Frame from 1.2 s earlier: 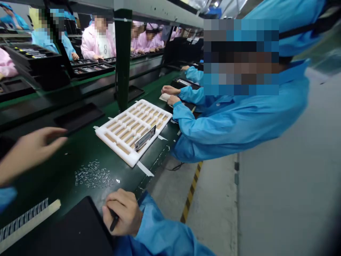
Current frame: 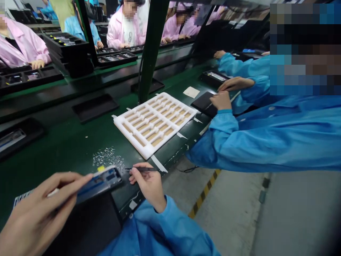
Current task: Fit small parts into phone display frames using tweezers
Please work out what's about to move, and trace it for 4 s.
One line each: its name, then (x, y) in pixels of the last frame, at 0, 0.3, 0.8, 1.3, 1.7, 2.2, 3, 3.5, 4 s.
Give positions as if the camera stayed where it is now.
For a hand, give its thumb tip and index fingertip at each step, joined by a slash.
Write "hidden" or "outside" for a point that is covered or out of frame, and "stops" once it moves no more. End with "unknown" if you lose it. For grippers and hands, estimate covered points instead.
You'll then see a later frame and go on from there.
black tweezers: (143, 169) (141, 175) (141, 175) (138, 181) (112, 196) stops
phone display frame with blue strips: (91, 186) hidden hidden hidden (88, 222) (88, 222) (90, 220) stops
right hand: (134, 167)/(133, 168) (133, 174)/(132, 173) (133, 173)/(132, 171) (128, 183)/(126, 181) (101, 201)/(96, 202) (100, 199)/(97, 199) (101, 198)/(97, 200) stops

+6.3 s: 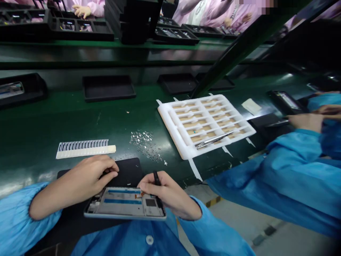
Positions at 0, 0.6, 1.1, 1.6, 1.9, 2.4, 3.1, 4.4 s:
black tweezers: (156, 178) (162, 206) (155, 231) (173, 197) (143, 191) (159, 188) (135, 216) (134, 221)
phone display frame with blue strips: (126, 203) (125, 202) (125, 187) (112, 194) (113, 211) (118, 194) (118, 192) (119, 192)
left hand: (118, 170)/(118, 172) (128, 190)/(131, 188) (126, 185)/(126, 183) (108, 188)/(109, 187) (106, 200)/(110, 202) (111, 189)/(116, 187) (114, 191)/(119, 188) (113, 190)/(119, 187)
right hand: (135, 184)/(139, 193) (146, 194)/(137, 190) (146, 203)/(139, 189) (158, 185)/(152, 180) (135, 185)/(130, 183) (144, 178)/(141, 183) (131, 196)/(127, 197) (129, 194)/(124, 197)

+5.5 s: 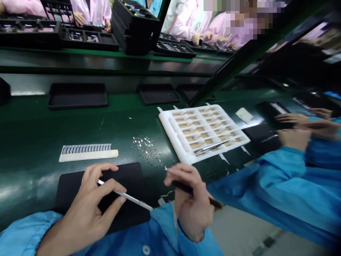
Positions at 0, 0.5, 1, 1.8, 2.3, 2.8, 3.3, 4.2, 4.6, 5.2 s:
black tweezers: hidden (161, 180) (161, 178) (161, 196) (149, 191) (150, 192) (151, 194) (146, 201) (166, 187) (174, 186)
phone display frame with blue strips: (124, 196) (125, 194) (130, 193) (119, 203) (118, 202) (118, 201) (120, 200) (118, 201) (120, 203) (120, 203)
left hand: (116, 193)/(122, 191) (117, 192)/(121, 187) (116, 190)/(125, 187) (119, 188)/(128, 184) (119, 186)/(127, 184) (122, 186)/(127, 186) (122, 185)/(127, 186) (117, 188)/(119, 182) (109, 148)/(109, 141) (106, 148)/(103, 151)

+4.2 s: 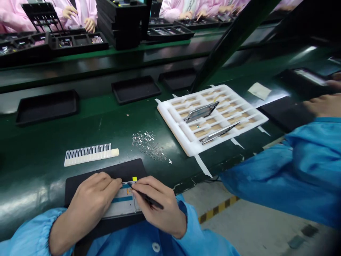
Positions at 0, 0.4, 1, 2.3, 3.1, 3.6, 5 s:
black tweezers: (147, 198) (167, 181) (174, 180) (145, 199) (138, 202) (146, 206) (164, 201)
left hand: (118, 187)/(121, 181) (109, 149)/(109, 142) (104, 149)/(103, 152) (115, 187)/(118, 187) (116, 195)/(126, 186) (120, 199)/(124, 189) (156, 107)/(150, 102)
right hand: (137, 191)/(130, 188) (154, 176)/(149, 176) (166, 174)/(150, 180) (142, 185)/(135, 185) (141, 188)/(134, 181) (144, 191)/(137, 181) (155, 182)/(154, 182)

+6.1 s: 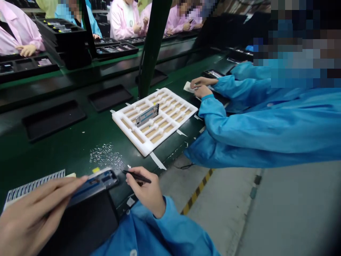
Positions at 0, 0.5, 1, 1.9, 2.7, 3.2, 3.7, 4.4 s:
black tweezers: (137, 176) (135, 176) (137, 183) (105, 191) (105, 197) (101, 203) (106, 196) (79, 179)
phone display frame with blue strips: hidden hidden (84, 208) (84, 218) (84, 218) (80, 218) stops
sheet of black adhesive strips: (37, 186) (37, 186) (37, 186) (37, 186) (37, 186) (37, 186) (38, 191) (38, 176)
right hand: (128, 174)/(127, 172) (127, 173)/(126, 172) (124, 180)/(123, 181) (93, 196)/(91, 197) (94, 198)/(88, 199) (93, 202)/(85, 203) (95, 197)/(89, 198) (71, 185)/(70, 180)

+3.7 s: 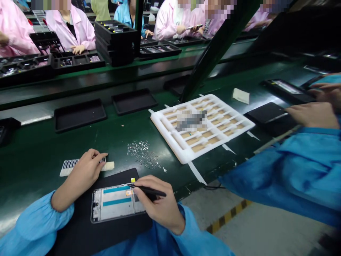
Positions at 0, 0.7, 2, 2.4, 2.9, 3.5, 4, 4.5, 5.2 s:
black tweezers: (149, 190) (118, 165) (152, 193) (144, 198) (139, 197) (161, 193) (181, 189) hidden hidden
phone display frame with blue strips: (118, 202) (118, 202) (119, 201) (120, 201) (120, 201) (120, 200) (100, 168) (59, 118) (65, 115)
sheet of black adhesive strips: (85, 165) (89, 153) (101, 145) stops
left hand: (106, 160)/(107, 155) (106, 157)/(108, 160) (119, 188)/(125, 186) (116, 193)/(119, 186) (111, 200)/(120, 189) (115, 196)/(124, 187) (93, 175)/(93, 160) (67, 117)/(57, 115) (223, 137)/(216, 133)
right hand: (137, 187)/(132, 186) (111, 169)/(110, 164) (135, 188)/(132, 188) (142, 183)/(137, 185) (140, 183)/(134, 183) (137, 197)/(133, 182) (173, 184)/(162, 177) unknown

